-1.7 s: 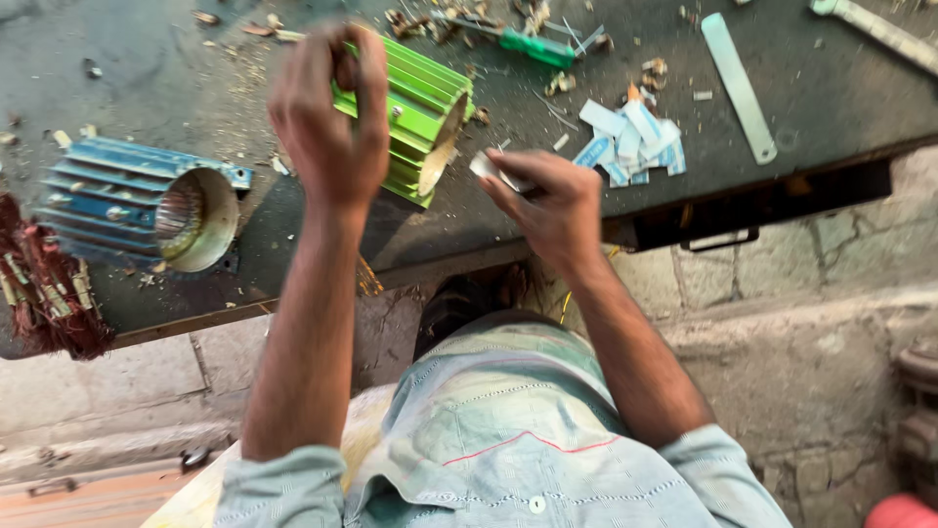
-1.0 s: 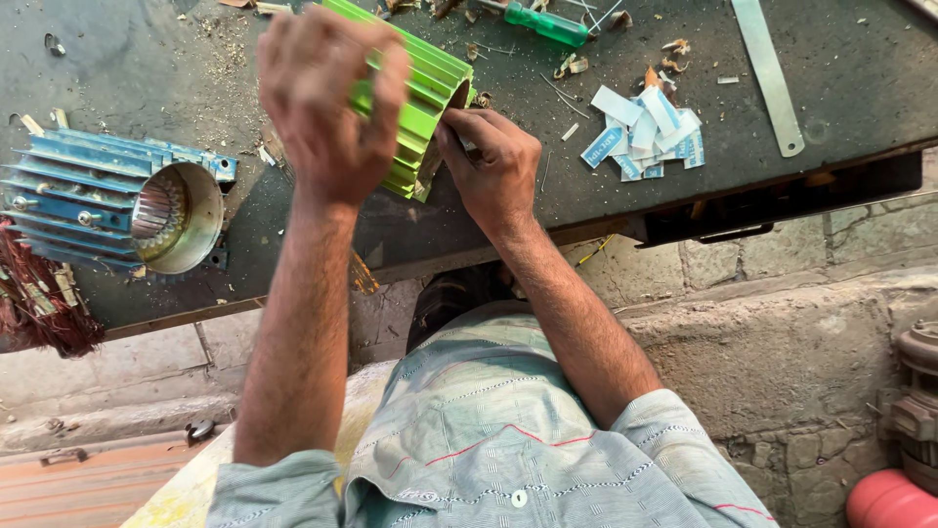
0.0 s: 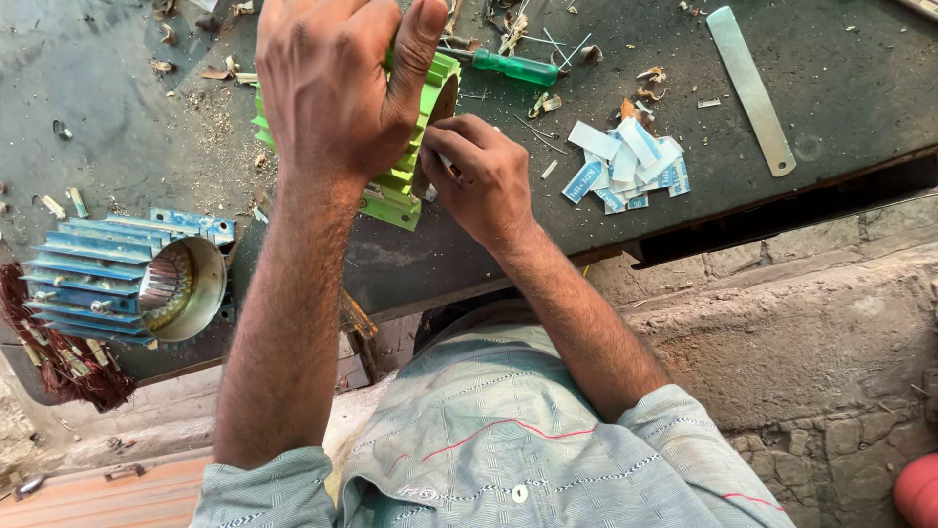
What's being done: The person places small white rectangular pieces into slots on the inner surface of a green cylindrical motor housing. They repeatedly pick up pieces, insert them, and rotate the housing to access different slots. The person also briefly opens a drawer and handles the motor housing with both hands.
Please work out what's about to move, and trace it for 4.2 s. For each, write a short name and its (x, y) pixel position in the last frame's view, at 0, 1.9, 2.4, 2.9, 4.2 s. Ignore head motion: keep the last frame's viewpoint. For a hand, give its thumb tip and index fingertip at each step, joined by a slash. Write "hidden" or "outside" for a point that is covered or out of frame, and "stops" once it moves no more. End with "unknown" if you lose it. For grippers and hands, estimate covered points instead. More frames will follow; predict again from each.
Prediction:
green finned motor housing: (374, 129) hidden hidden (370, 128) (219, 57)
small white rectangular insulation piece: hidden (434, 133) hidden hidden (458, 235)
right hand: (426, 149)/(426, 137) (438, 150)/(438, 138) (429, 139)/(434, 126) (431, 140)/(424, 122) (472, 260)/(484, 242)

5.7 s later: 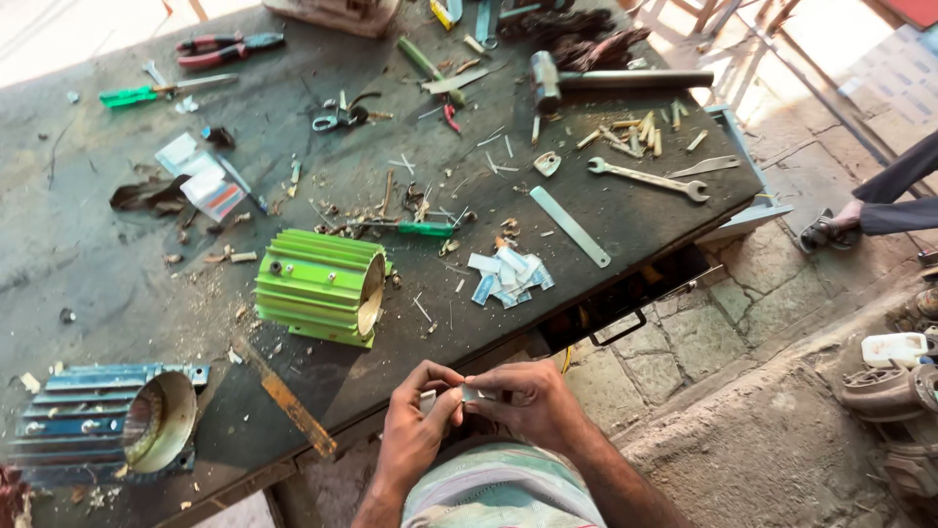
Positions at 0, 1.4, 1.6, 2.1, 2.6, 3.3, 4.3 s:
green finned motor housing: (321, 287) (325, 282) (330, 281) (334, 266) (340, 267) (349, 270) (365, 283)
small white rectangular insulation piece: (476, 393) (445, 367) (413, 345) (372, 304) (363, 305) (450, 284) (479, 305)
left hand: (461, 389)/(463, 385) (343, 298)/(335, 275) (316, 281)/(309, 261) (309, 282)/(303, 267) unknown
right hand: (476, 407)/(472, 380) (435, 385)/(442, 357) (411, 367)/(416, 339) (377, 324)/(376, 304) (372, 325)/(369, 308) (456, 305)/(451, 288) (482, 321)/(479, 301)

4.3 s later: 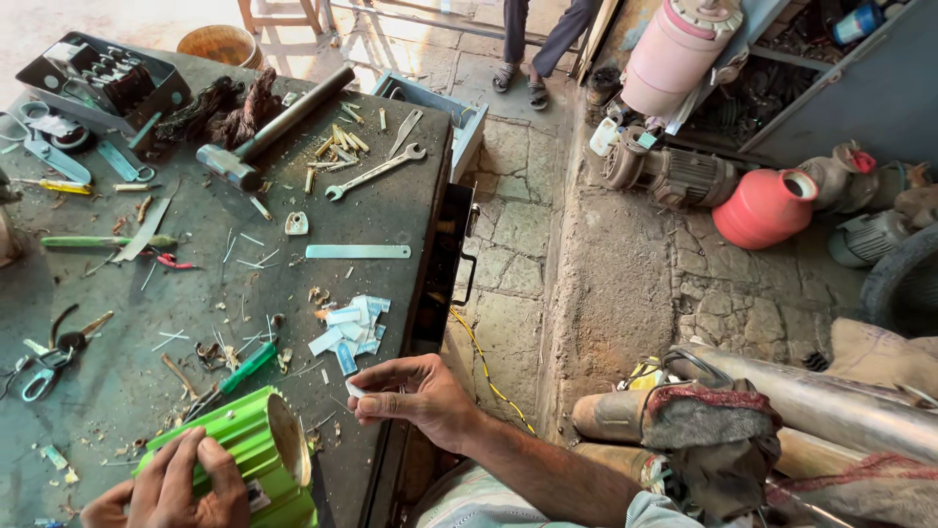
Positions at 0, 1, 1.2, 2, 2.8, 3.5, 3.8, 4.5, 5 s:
green finned motor housing: (234, 462) (227, 464) (268, 424) (265, 479) (310, 453) (325, 450) stops
small white rectangular insulation piece: (356, 389) (341, 409) (365, 397) (321, 469) (352, 454) (377, 441) stops
left hand: (202, 450)/(195, 446) (201, 450)/(192, 442) (243, 413)/(242, 401) (239, 487)/(239, 478) (284, 465)/(285, 445) (300, 462)/(302, 440) (302, 462)/(304, 442) (299, 459)/(301, 440) (303, 454)/(303, 437)
right hand: (369, 400)/(354, 384) (354, 418)/(347, 396) (378, 407)/(375, 390) (319, 474)/(322, 461) (373, 455)/(375, 441) (380, 445)/(382, 436) (380, 448)/(383, 439) (377, 451)/(379, 443) (387, 457)/(381, 448)

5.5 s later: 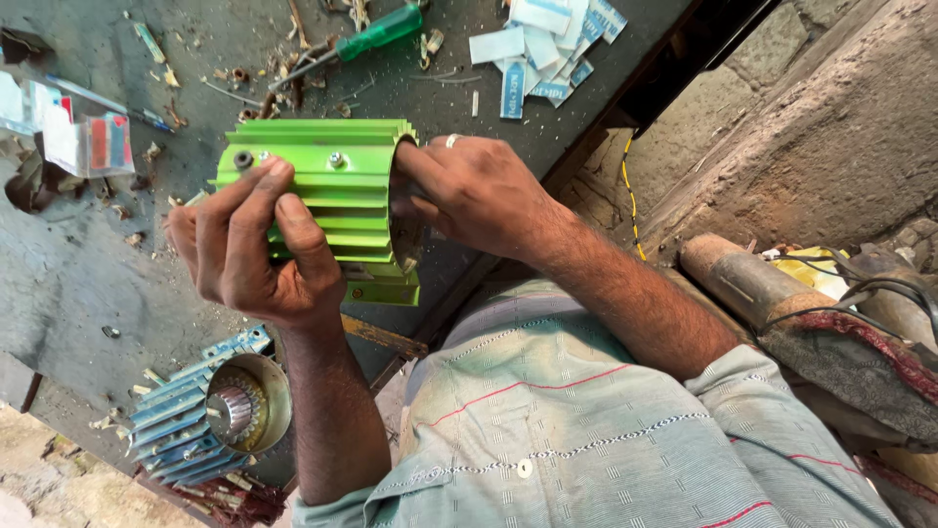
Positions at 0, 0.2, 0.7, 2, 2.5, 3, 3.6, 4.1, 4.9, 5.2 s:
right hand: (403, 211)/(411, 173) (415, 209)/(419, 192) (412, 206)/(414, 192) (416, 198)/(413, 181) (407, 193)/(411, 179) (421, 194)/(403, 179) (449, 225)/(411, 204) (455, 220)/(404, 203) (450, 209)/(402, 191) (449, 213)/(400, 201)

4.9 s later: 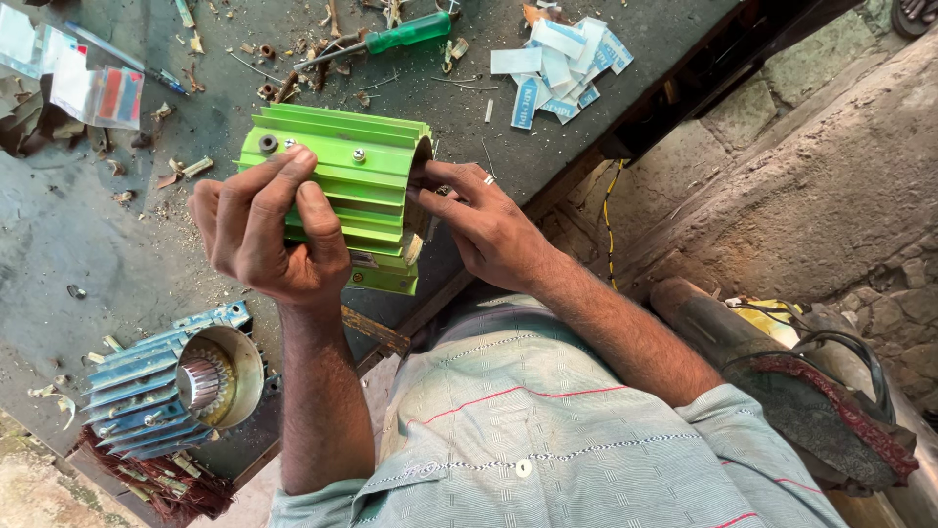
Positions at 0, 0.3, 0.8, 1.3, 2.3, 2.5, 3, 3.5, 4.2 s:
green finned motor housing: (334, 191) (335, 187) (329, 229) (308, 291) stops
small white rectangular insulation piece: hidden hidden hidden hidden (445, 326) (443, 330) (429, 328) (425, 326) (455, 329)
left hand: (304, 184)/(308, 157) (310, 178)/(311, 156) (305, 257)/(306, 236) (407, 396)/(357, 283) (421, 330)/(428, 303) (436, 333)/(420, 311) (416, 319)/(421, 315) (410, 316)/(415, 311) (427, 332)/(424, 319)
right hand: (456, 219)/(414, 195) (453, 222)/(410, 204) (460, 233)/(423, 211) (436, 363)/(416, 324) (468, 332)/(454, 313) (464, 336)/(449, 317) (462, 350)/(425, 336) (451, 355)/(420, 325) (459, 353)/(441, 317)

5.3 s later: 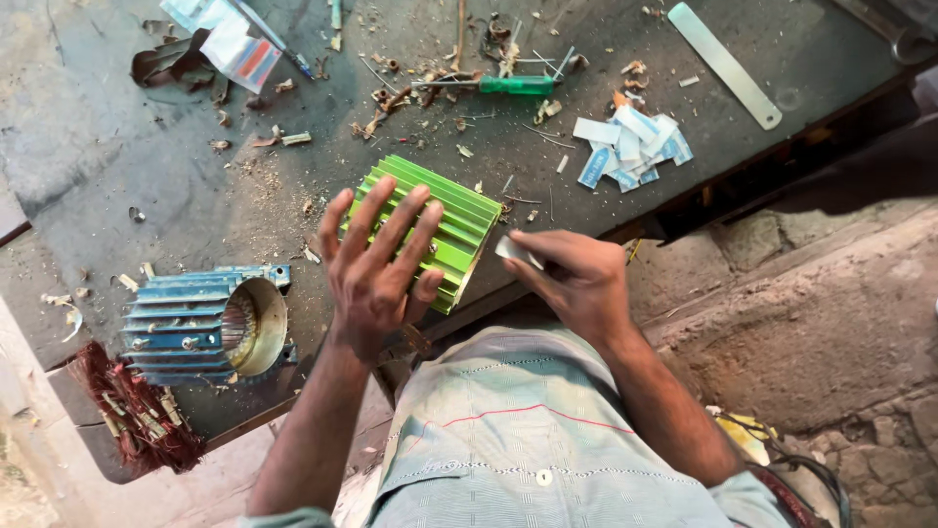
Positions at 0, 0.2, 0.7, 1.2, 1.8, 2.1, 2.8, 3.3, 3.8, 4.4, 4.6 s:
green finned motor housing: (421, 232) (433, 216) (445, 201) (447, 197) (443, 199) (442, 199) (443, 196) stops
small white rectangular insulation piece: (513, 251) (502, 224) (494, 196) (499, 197) (503, 206) (506, 211) hidden hidden hidden hidden hidden
left hand: (443, 262)/(436, 203) (445, 224)/(444, 172) (484, 154)/(475, 129) (492, 151)/(476, 125) (492, 151)/(475, 122) (491, 149)/(475, 122) (487, 150)/(471, 124) stops
right hand: (511, 265)/(517, 236) (496, 239)/(504, 213) (492, 206)/(499, 195) (491, 206)/(498, 196) (487, 215)/(491, 202) (494, 218)/(503, 202) (486, 215)/(495, 205) (493, 216)/(497, 202) (489, 207)/(496, 193) (497, 218)/(489, 200) (503, 227)/(483, 200)

